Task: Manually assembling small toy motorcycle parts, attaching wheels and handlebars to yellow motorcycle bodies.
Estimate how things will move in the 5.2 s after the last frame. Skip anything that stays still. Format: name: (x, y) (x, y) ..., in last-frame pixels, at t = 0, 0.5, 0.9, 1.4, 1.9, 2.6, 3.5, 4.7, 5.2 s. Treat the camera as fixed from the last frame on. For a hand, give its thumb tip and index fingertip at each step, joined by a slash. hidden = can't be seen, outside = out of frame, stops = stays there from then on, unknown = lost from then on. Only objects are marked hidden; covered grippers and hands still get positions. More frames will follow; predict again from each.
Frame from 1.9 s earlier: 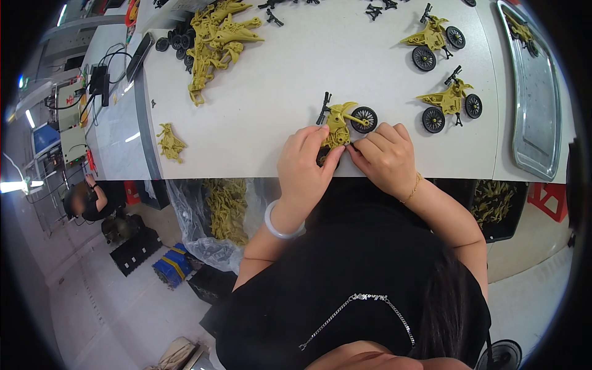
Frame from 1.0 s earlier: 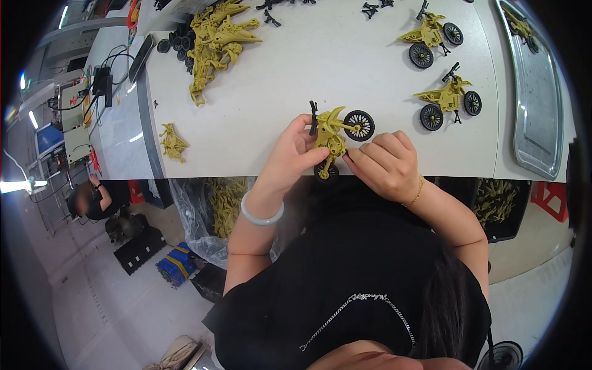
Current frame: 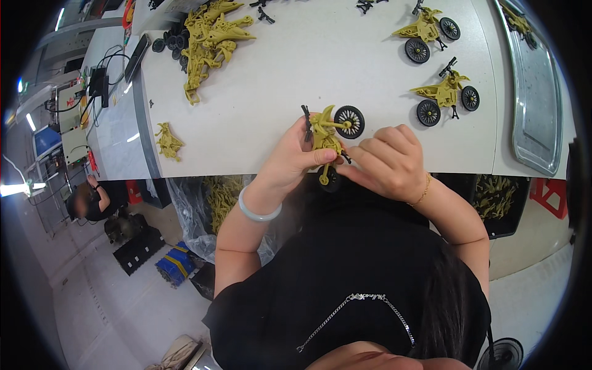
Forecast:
yellow toy motorcycle: (326, 139) (349, 152) (352, 145) (339, 140) (338, 141) (334, 150) (335, 154) (335, 159) (357, 160)
left hand: (338, 151)/(331, 119) (354, 174)/(354, 140) (357, 161)/(362, 138) (350, 149)/(348, 122) (352, 148)/(349, 125) (350, 163)/(347, 136) (353, 171)/(345, 138) (353, 179)/(347, 146) (371, 184)/(363, 155)
right hand: (354, 160)/(357, 150) (365, 145)/(359, 133) (363, 137)/(363, 129) (366, 161)/(370, 154) (367, 159)/(371, 152) (362, 168)/(366, 158) (362, 174)/(362, 160) (368, 184)/(373, 166) (373, 145)/(366, 137)

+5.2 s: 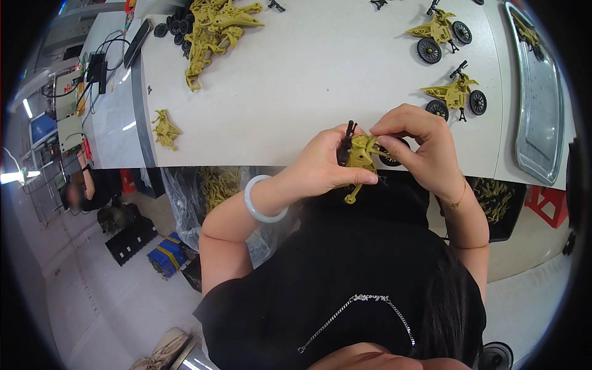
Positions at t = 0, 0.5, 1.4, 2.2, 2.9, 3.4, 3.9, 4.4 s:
yellow toy motorcycle: (362, 155) (355, 144) (345, 129) (357, 137) (386, 148) (535, 63) (526, 55) (526, 55)
left hand: (377, 180)/(370, 150) (371, 149)/(368, 140) (357, 147)/(358, 119) (365, 152)/(348, 102) (361, 160)/(358, 141) (360, 153)/(362, 132) (355, 153)/(358, 136) (355, 150)/(357, 135)
right hand: (382, 141)/(375, 132) (385, 137)/(385, 118) (378, 169)/(391, 145) (394, 152)/(404, 130) (417, 163)/(426, 154) unknown

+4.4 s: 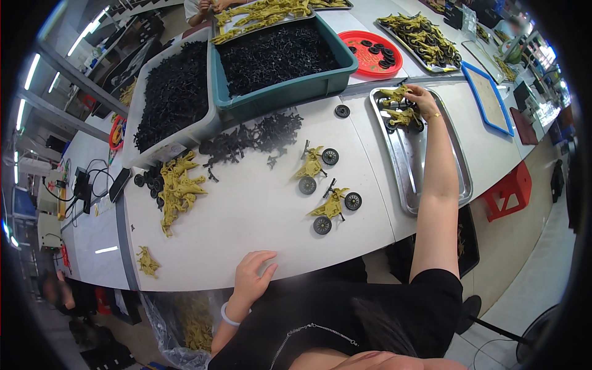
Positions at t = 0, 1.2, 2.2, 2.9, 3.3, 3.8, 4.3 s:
yellow toy motorcycle: (401, 117) (403, 113) (402, 101) (398, 95) (393, 97) (394, 104) (393, 112)
left hand: (275, 266)/(274, 257) (281, 266)/(280, 257) (277, 266)/(276, 256) (276, 267)/(274, 258) (276, 266)/(272, 256) (259, 269)/(256, 259) unknown
right hand: (402, 96)/(401, 89) (410, 115)/(409, 104) (406, 108)/(405, 98) (402, 107)/(409, 88) (416, 102)/(419, 88) (413, 109)/(417, 99) (414, 107)/(417, 99)

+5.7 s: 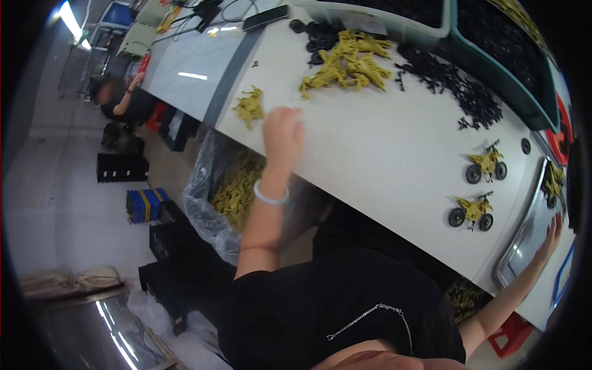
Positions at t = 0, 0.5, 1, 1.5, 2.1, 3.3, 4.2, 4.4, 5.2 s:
yellow toy motorcycle: (475, 210) (475, 210) (468, 208) (440, 212) (431, 211) (424, 210) (420, 217) (420, 217) (444, 229)
yellow motorcycle body half: (248, 107) (264, 104) (381, 155) (397, 182) (429, 210) (419, 208) (412, 214) (412, 214) hidden
left hand: (300, 128)/(296, 115) (267, 108)/(259, 101) (363, 174)/(368, 159) (383, 192)/(392, 169) (415, 219)/(427, 203) (411, 216)/(416, 188) (412, 223)/(418, 202) (413, 225)/(419, 206) (411, 220)/(418, 212)
right hand: (555, 223)/(557, 214) (506, 239)/(513, 229) (484, 227)/(492, 214) (458, 213)/(461, 209) (420, 235)/(430, 235) (422, 228)/(426, 228) (410, 235)/(420, 232) (408, 236)/(419, 231) (437, 241)/(446, 229)

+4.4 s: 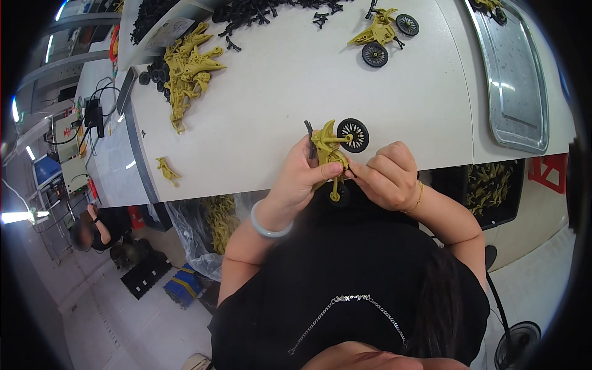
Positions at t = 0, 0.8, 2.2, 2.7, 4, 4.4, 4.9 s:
yellow toy motorcycle: (329, 155) (361, 150) (498, 31) stops
yellow toy motorcycle: (381, 31) (381, 31) (381, 31) (381, 31) (342, 118) (344, 122) (349, 118)
yellow motorcycle body half: (166, 171) (166, 171) (166, 171) (166, 171) (291, 137) (342, 122) (348, 118)
left hand: (341, 164)/(338, 138) (336, 161)/(337, 146) (327, 170)/(327, 158) (280, 140)/(278, 125) (292, 155)/(280, 137) (342, 142)/(334, 117) (347, 136)/(335, 114)
right hand: (350, 175)/(353, 165) (381, 158)/(383, 138) (509, 23)/(512, 28) (427, 20)/(417, 4) (384, 102)/(369, 90) (380, 138)/(389, 124) (365, 139)/(370, 133)

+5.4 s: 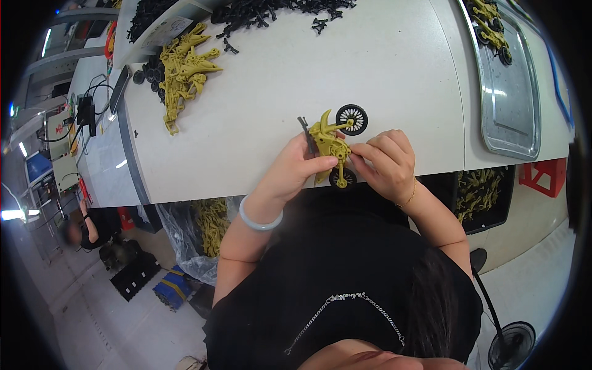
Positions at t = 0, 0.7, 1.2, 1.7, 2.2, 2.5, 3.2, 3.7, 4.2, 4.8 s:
yellow toy motorcycle: (331, 145) (325, 161) (324, 168) (336, 172) (317, 168) (319, 172) (338, 175) (388, 158) (502, 72) (498, 69)
yellow motorcycle body half: (329, 145) (323, 161) (322, 168) (335, 172) (315, 169) (317, 172) hidden hidden hidden hidden
left hand: (336, 158)/(337, 132) (334, 167)/(337, 153) (331, 174)/(338, 159) (350, 189)/(346, 170) (324, 187)/(329, 156) (324, 187)/(333, 158) (346, 198)/(343, 172) (347, 161)/(348, 152) (476, 43)/(479, 28) (472, 48)/(479, 27)
right hand: (355, 154)/(357, 148) (348, 177)/(348, 166) (348, 182)/(346, 170) (343, 165)/(350, 156) (356, 199)/(362, 177) (349, 185)/(348, 178) (347, 170)/(351, 152) (394, 149)/(392, 137) (514, 77)/(510, 76) (507, 72)/(503, 67)

